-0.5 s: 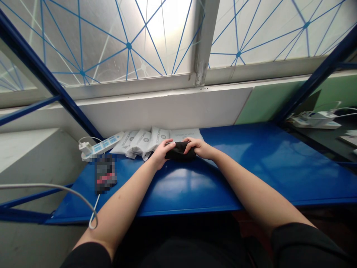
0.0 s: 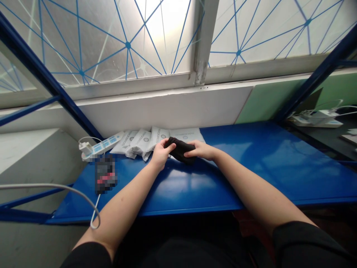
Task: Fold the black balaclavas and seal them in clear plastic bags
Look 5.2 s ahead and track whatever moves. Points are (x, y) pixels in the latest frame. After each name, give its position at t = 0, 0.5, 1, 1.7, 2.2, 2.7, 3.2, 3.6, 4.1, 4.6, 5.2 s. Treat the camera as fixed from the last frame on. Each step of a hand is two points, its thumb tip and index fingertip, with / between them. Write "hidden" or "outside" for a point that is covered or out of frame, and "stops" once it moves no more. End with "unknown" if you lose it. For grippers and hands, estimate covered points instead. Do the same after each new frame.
black balaclava: (181, 150) (180, 156) (178, 156) (178, 140) (178, 149) (178, 147) (176, 150) (176, 153) (189, 140) (191, 138) (184, 154)
frosted plastic zip bag: (187, 136) (187, 136) (187, 136) (187, 136) (187, 136) (187, 136) (187, 136) (187, 136) (187, 136) (180, 127) (179, 129)
left hand: (177, 145)/(174, 140) (173, 140)/(174, 142) (168, 139)/(170, 144) (173, 140)/(174, 138) (174, 141)/(176, 141) (173, 143)/(174, 143) (169, 141)/(172, 145) (164, 139)/(170, 146) (174, 148)/(179, 145) (179, 147)/(176, 137) (173, 144)/(175, 141)
right hand: (185, 157)/(181, 152) (185, 160)/(181, 157) (183, 160)/(179, 158) (180, 148)/(176, 141) (177, 145)/(175, 141) (175, 151)/(176, 139) (175, 147)/(173, 143) (173, 153)/(170, 144) (188, 135)/(188, 134) (192, 134)/(189, 132) (181, 151)/(179, 148)

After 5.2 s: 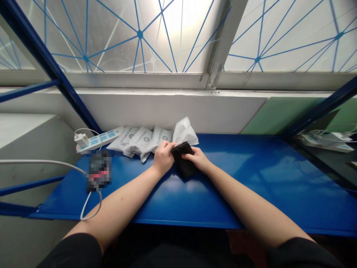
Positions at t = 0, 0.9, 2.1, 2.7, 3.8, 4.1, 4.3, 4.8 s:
black balaclava: (185, 160) (183, 160) (189, 156) (188, 152) hidden hidden hidden hidden
frosted plastic zip bag: (184, 133) (198, 131) (188, 131) (183, 132) (190, 150) (186, 154) (184, 151) (187, 151)
left hand: (174, 147)/(177, 145) (177, 151)/(181, 145) (182, 151)/(184, 143) (179, 149)/(182, 146) (188, 158)/(191, 153) (192, 162)/(196, 155) (192, 160)/(196, 151) (192, 161)/(195, 150)
right hand: (183, 156)/(181, 152) (185, 144)/(185, 138) (188, 146)/(183, 143) (191, 139)/(187, 139) (189, 142)/(189, 139) (185, 143)/(181, 145) (188, 141)/(180, 142) (184, 143)/(181, 141)

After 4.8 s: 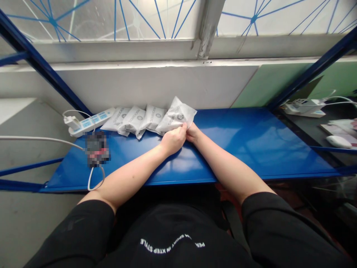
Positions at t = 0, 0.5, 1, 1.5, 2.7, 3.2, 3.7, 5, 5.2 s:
frosted plastic zip bag: (177, 118) (174, 130) (177, 136) (177, 144) (176, 142) (177, 143) (177, 129) (185, 119) (185, 119)
frosted plastic zip bag: (115, 119) (115, 119) (115, 119) (115, 119) (115, 119) (115, 119) (115, 119) (115, 119) (124, 117)
left hand: (184, 134)/(187, 124) (178, 133)/(175, 116) (184, 136)/(182, 131) (183, 137)/(181, 127) (181, 133)/(181, 129) (169, 125)/(171, 116) (161, 122)/(157, 114) (132, 118)/(120, 114) (135, 119)/(117, 113)
right hand: (176, 117)/(174, 116) (174, 132)/(170, 129) (180, 123)/(179, 120) (181, 126)/(180, 126) (185, 148)/(187, 149) (172, 142)/(172, 134) (175, 140)/(170, 125) (175, 130)/(177, 118) (175, 131)/(177, 118)

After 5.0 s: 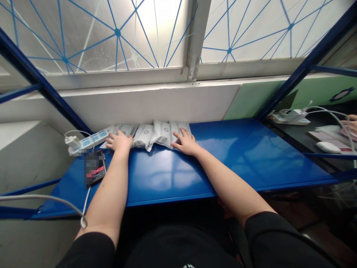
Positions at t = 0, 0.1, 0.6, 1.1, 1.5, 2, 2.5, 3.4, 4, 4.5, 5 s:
frosted plastic zip bag: (180, 133) (180, 134) (179, 132) (163, 129) (162, 129) (165, 134) (159, 134) stops
frosted plastic zip bag: (123, 134) (123, 134) (119, 119) (172, 127) (180, 127) (194, 125) (185, 126) (179, 133) (173, 134) (173, 133) (169, 131)
filled frosted plastic bag: (143, 136) (143, 136) (143, 136) (129, 138) (128, 138) (128, 138) (121, 138) stops
filled frosted plastic bag: (162, 134) (162, 134) (162, 134) (147, 133) (146, 133) (146, 133) (140, 134) stops
left hand: (130, 135)/(119, 132) (134, 136)/(117, 131) (126, 127)/(112, 119) (172, 138)/(164, 129) (166, 137)/(167, 126) (176, 147)/(175, 141) (167, 140)/(165, 131) (168, 140)/(168, 129) (168, 139)/(171, 137) (163, 136)/(165, 138) (148, 129)/(149, 131)
right hand: (172, 144)/(174, 133) (171, 145)/(174, 133) (175, 137)/(181, 130) (168, 144)/(166, 132) (173, 136)/(174, 127) (190, 124)/(189, 123) (183, 126)/(180, 124) (172, 138)/(171, 138) (173, 139)/(170, 137) (178, 135)/(175, 135) (184, 128)/(184, 129)

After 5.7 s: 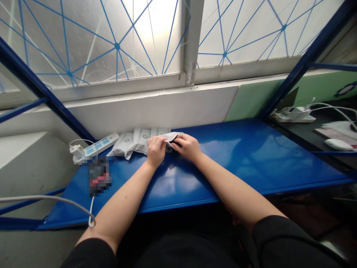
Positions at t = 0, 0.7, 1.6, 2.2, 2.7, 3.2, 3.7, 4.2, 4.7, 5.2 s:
frosted plastic zip bag: (169, 139) (171, 141) (166, 133) (175, 139) (171, 149) (175, 149) (177, 137) (190, 138) (200, 137) (200, 135)
black balaclava: (175, 141) (178, 145) (166, 169) (168, 171) stops
left hand: (165, 142)/(167, 141) (164, 143)/(168, 137) (151, 136)/(153, 134) (164, 144)/(165, 140) (153, 132)/(159, 136) (160, 139)/(159, 137) (149, 135)/(148, 133) (158, 143)/(161, 142) stops
right hand: (173, 143)/(174, 143) (180, 147)/(172, 139) (170, 180)/(167, 164) (192, 126)/(181, 133) (181, 139)/(181, 138) (183, 133)/(182, 136) (192, 129)/(193, 132) (181, 141)/(183, 135) (188, 136)/(191, 137) (187, 136)/(186, 137)

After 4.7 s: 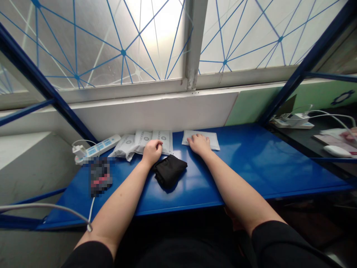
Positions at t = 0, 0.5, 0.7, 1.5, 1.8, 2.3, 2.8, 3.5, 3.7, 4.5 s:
black balaclava: (170, 172) (170, 172) (170, 172) (165, 175) (168, 172) (177, 147) (178, 145) (175, 144) (172, 143) (166, 143)
left hand: (160, 145)/(163, 145) (160, 145)/(164, 145) (160, 145)/(164, 146) (160, 145)/(163, 145) (157, 143)/(161, 141) (168, 144)/(171, 139) (172, 147)/(170, 138) (169, 143)/(169, 137) (167, 142)/(167, 137) (173, 147)/(172, 140)
right hand: (189, 138)/(191, 140) (188, 139)/(187, 140) (183, 143)/(184, 144) (168, 195)/(153, 171) (174, 183)/(157, 166) (176, 142)/(179, 135) (182, 134)/(180, 134) (178, 142)/(177, 136) (177, 139)/(175, 138) (172, 148)/(170, 135)

